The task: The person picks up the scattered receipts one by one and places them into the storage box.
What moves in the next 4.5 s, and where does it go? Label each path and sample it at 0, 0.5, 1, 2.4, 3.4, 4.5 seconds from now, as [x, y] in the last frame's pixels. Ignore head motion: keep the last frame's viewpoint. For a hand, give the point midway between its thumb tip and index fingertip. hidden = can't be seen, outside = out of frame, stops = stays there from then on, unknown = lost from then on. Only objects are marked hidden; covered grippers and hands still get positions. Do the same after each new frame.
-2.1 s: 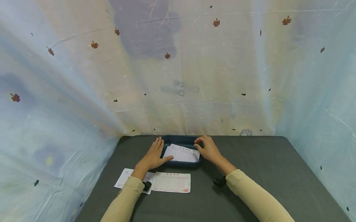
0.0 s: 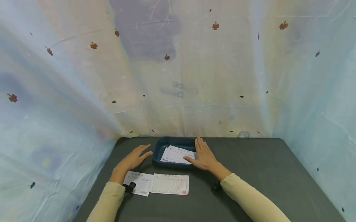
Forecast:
white paper receipt: [135, 183] [135, 183] [135, 183] [136, 180] [137, 177] [131, 153]
left hand: [148, 150] [133, 164] [127, 170] [126, 173] [126, 168] [114, 143]

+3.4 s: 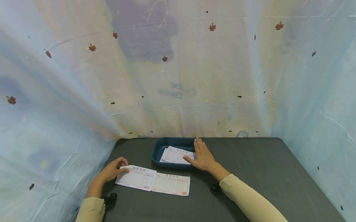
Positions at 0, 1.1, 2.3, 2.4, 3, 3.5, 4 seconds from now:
white paper receipt: [136, 178] [130, 154] [157, 144] [160, 144] [170, 148] [174, 151] [175, 154]
left hand: [125, 169] [113, 144] [140, 136] [143, 136] [156, 139] [161, 141] [163, 144]

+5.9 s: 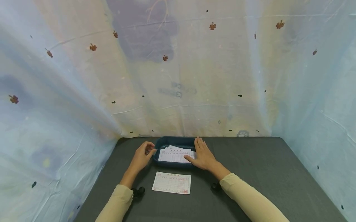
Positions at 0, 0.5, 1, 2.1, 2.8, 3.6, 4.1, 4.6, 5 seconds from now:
cream receipt with red print: [172, 183] [172, 183] [172, 183] [171, 183] [171, 181] [164, 169] [160, 155] [164, 149] [170, 149]
left hand: [152, 149] [150, 161] [153, 173] [155, 180] [155, 178] [146, 169] [142, 159] [147, 153] [153, 151]

